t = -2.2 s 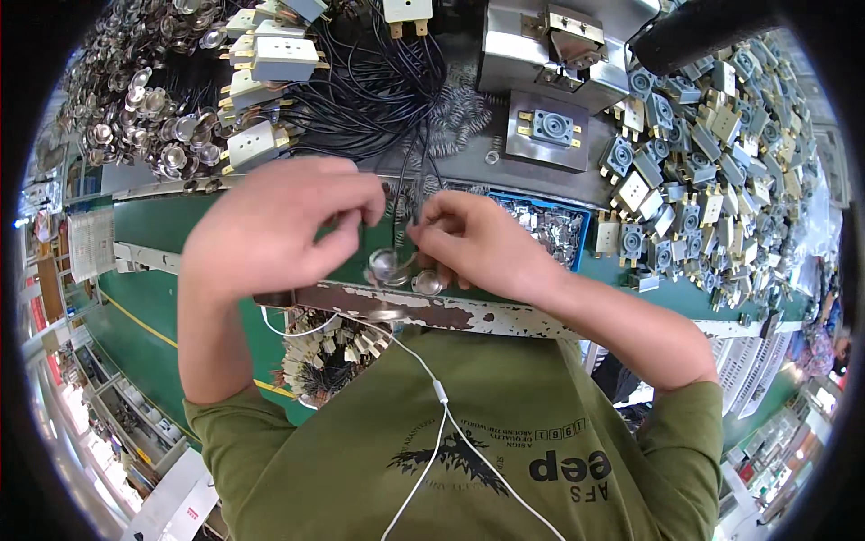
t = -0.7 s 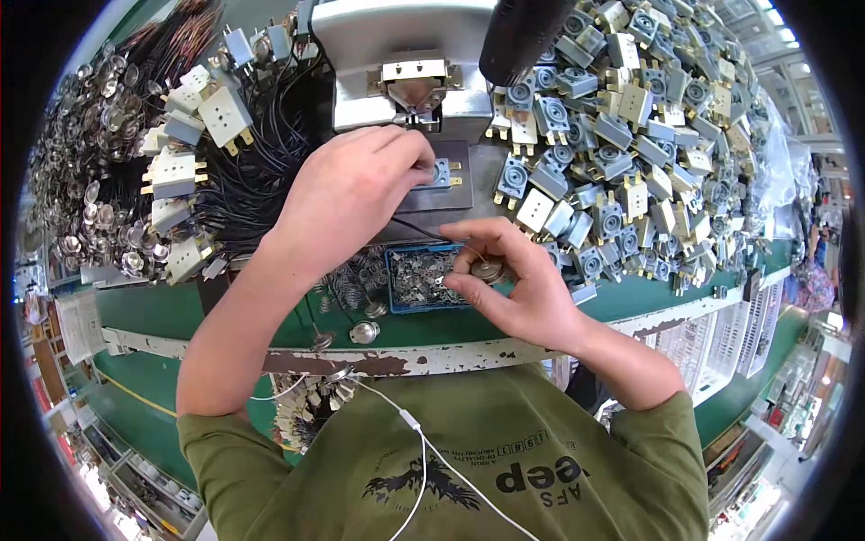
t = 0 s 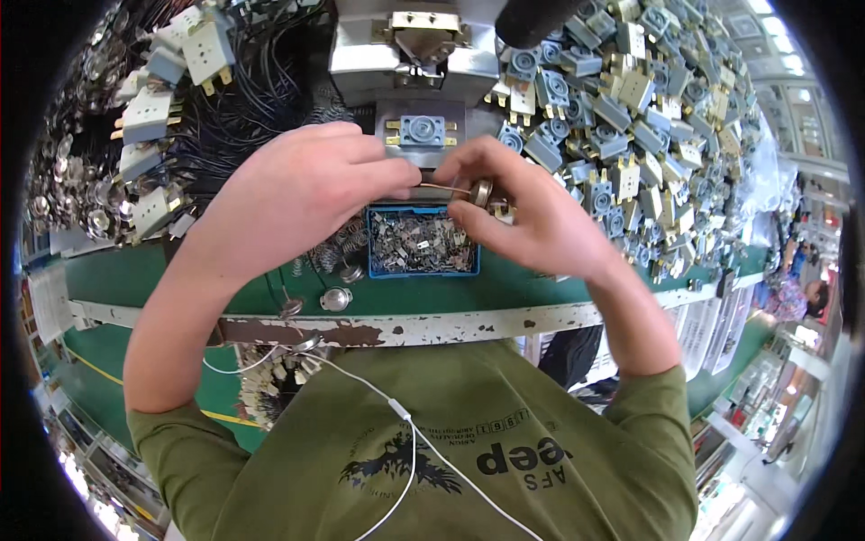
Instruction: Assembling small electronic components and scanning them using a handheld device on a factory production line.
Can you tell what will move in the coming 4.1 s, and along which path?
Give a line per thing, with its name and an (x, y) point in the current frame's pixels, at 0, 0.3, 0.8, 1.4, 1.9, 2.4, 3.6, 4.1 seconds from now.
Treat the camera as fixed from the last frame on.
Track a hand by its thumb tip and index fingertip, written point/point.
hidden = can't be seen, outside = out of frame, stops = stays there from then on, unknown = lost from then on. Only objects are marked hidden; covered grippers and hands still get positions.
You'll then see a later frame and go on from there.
black electric screwdriver: (538, 16) (538, 16) (538, 16) (538, 16) (538, 16) (538, 16) (671, 26) outside
round metal capsule with black lead: (481, 193) (471, 174) (486, 142) (446, 176) (427, 185) (431, 198) (429, 135) (433, 137)
left hand: (381, 201)/(390, 188) (369, 197)/(376, 178) (388, 184)/(387, 168) (364, 198)/(364, 184) (395, 209)/(365, 195) (388, 221)/(436, 178) (403, 152)/(417, 118) (404, 157)/(425, 120)
right hand: (450, 228)/(438, 192) (459, 186)/(444, 151) (468, 158)/(460, 122) (439, 199)/(418, 154) (427, 212)/(404, 172) (504, 149)/(491, 98) unknown

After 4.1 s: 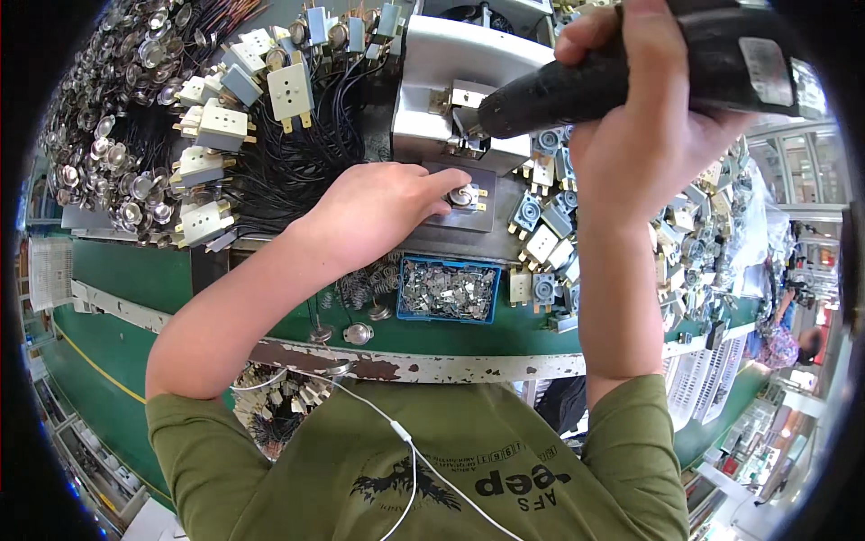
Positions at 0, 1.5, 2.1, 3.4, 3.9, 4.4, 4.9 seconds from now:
black electric screwdriver: (649, 74) (642, 100) (612, 101) (663, 92) (649, 61) (643, 85) (607, 101)
left hand: (438, 211)/(459, 179) (441, 210)/(454, 177) (439, 207)/(455, 177) (441, 310)/(455, 295) (446, 307)/(457, 297) (427, 209)/(425, 201) (422, 212)/(427, 202)
right hand: outside (544, 53)/(575, 47) (499, 77)/(537, 55) (648, 10)/(691, 5) (566, 7)/outside (520, 34)/outside outside

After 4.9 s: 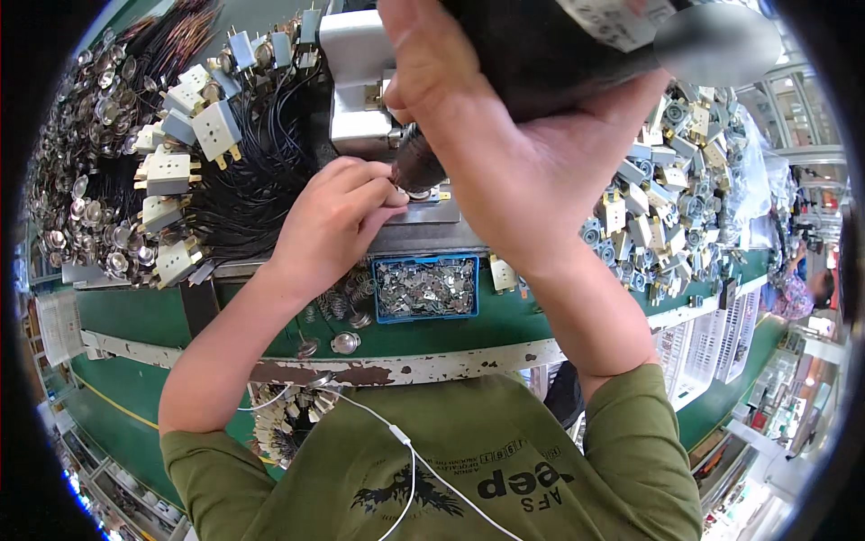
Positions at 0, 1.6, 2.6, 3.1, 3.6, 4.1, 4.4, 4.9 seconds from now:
black electric screwdriver: (541, 54) (563, 67) (531, 59) stops
grey thermostat housing with brass tabs: (424, 193) (431, 194) (176, 191) (202, 136) (211, 127) (193, 149) stops
grey thermostat housing with brass tabs: (496, 194) (496, 194) (496, 194) (509, 211) (501, 206) (459, 204) (420, 192) (419, 188)
round metal capsule with black lead: (420, 192) (426, 193) (144, 255) hidden hidden hidden hidden hidden
left hand: (387, 212)/(390, 201) (412, 213)/(423, 181) (166, 218)/(159, 199) (233, 187)/(235, 135) (207, 164)/(203, 138) (324, 222)/(329, 207) (361, 235)/(352, 219) (273, 251)/(279, 233)
right hand: outside outside (533, 230)/(509, 204) (534, 233)/(527, 208) (514, 237)/(522, 172) (478, 227)/(478, 208) (441, 211)/(443, 196) (424, 246)/(409, 223)

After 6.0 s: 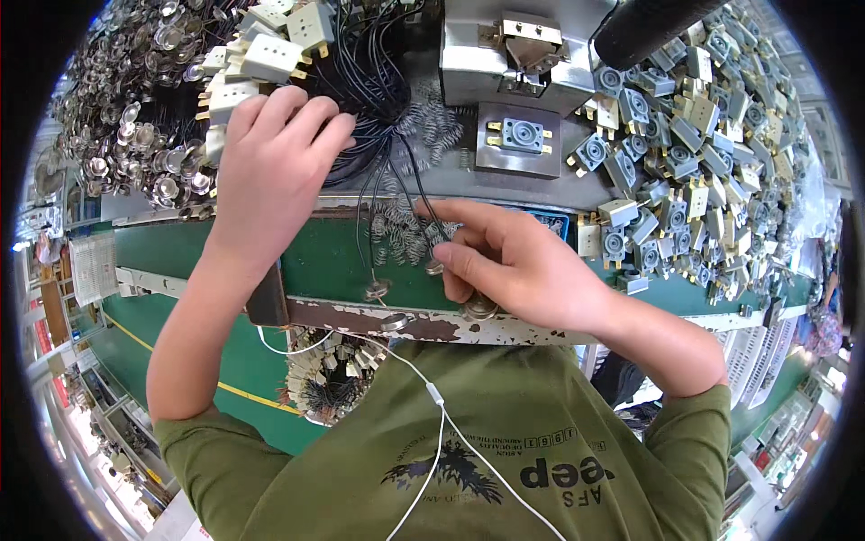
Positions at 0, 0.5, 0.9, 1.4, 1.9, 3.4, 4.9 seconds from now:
round metal capsule with black lead: (478, 306) (496, 299) (496, 299) (496, 299) (539, 275) (586, 232) (570, 148)
small coil spring: hidden (386, 104) (390, 107) (442, 101) hidden hidden hidden
left hand: (340, 145)/(339, 121) (313, 108)/(304, 90) (308, 104)/(306, 85) (314, 101)/(307, 85) (385, 149)/(397, 117) (513, 147)/(516, 127) (458, 180)/(485, 164)
right hand: (438, 257)/(423, 211) (421, 191)/(425, 135) (386, 115)/(403, 100) (458, 122)/(461, 103) (503, 237)/(472, 211) (553, 257)/(561, 193) (565, 162)/(548, 137)

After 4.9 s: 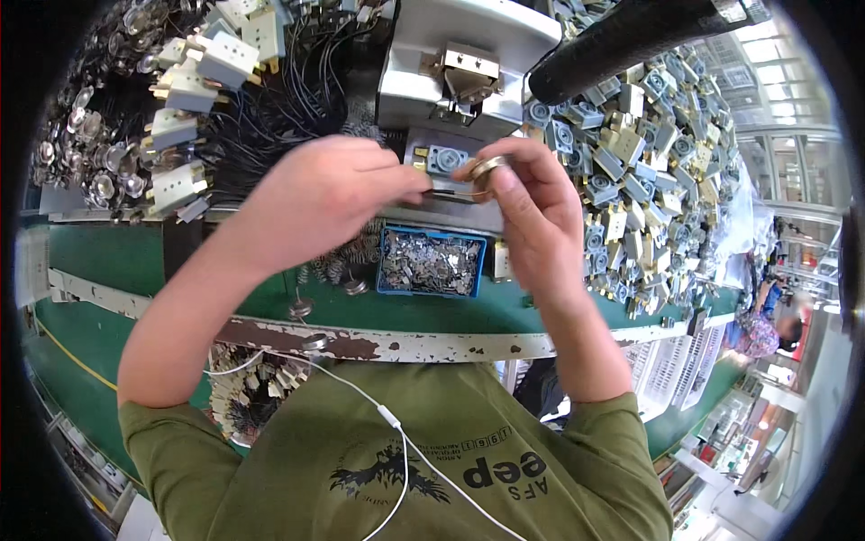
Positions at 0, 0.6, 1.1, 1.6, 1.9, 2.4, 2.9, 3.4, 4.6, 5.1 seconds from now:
black electric screwdriver: (622, 47) (622, 47) (622, 47) (622, 47) (566, 67) (638, 77) (648, 45) (639, 28) (621, 79) (522, 114)
round metal capsule with black lead: (488, 172) (457, 202) (443, 227) (447, 156) stops
left hand: (379, 199)/(406, 185) (417, 222)/(408, 194) (405, 243)/(394, 213) (422, 174)/(445, 140) (424, 171)/(432, 146) (426, 173)/(430, 145) (427, 176)/(425, 149) (427, 176)/(422, 151) (426, 170)/(427, 143) (425, 168)/(431, 140)
right hand: (484, 184)/(469, 160) (455, 219)/(457, 171) (451, 240)/(435, 195) (683, 126)/(706, 73) (711, 66)/(719, 42) (660, 35)/(678, 35) outside outside (576, 0)/outside (504, 68)/(570, 27)

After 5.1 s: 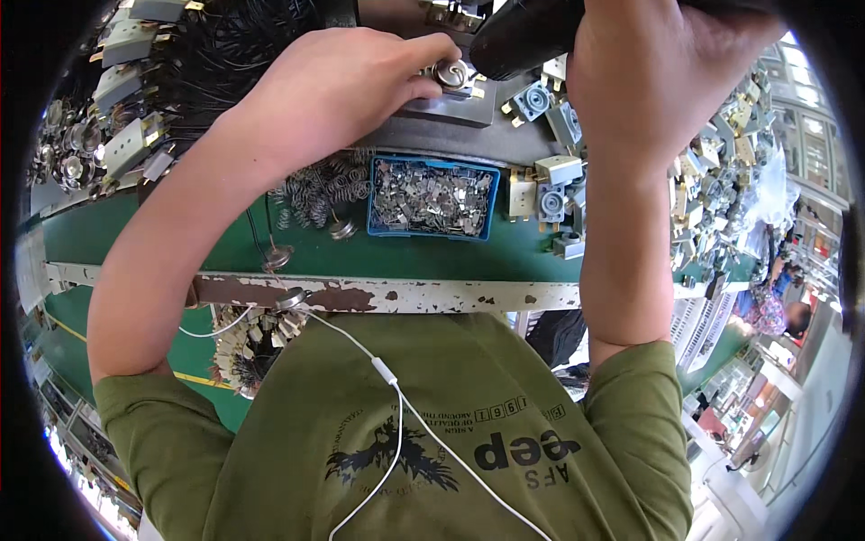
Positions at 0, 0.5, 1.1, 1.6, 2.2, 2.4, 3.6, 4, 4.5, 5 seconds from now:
black electric screwdriver: (547, 27) (643, 42) hidden hidden outside outside outside hidden outside outside
grey thermostat housing with brass tabs: (456, 78) (456, 78) (456, 78) (456, 78) (456, 78) (456, 78) (456, 78) (475, 87) outside outside
round metal capsule with black lead: (453, 73) (458, 65) (458, 65) (458, 65) (458, 65) (458, 65) (458, 65) (477, 78) hidden hidden
left hand: (428, 86)/(435, 56) (426, 158)/(441, 143) (419, 217)/(425, 207) (423, 222)/(439, 208) (422, 91)/(419, 77) (405, 95)/(406, 82) (425, 86)/(404, 55) (438, 117)/(466, 77) unknown
right hand: outside (680, 6)/(731, 10) unknown

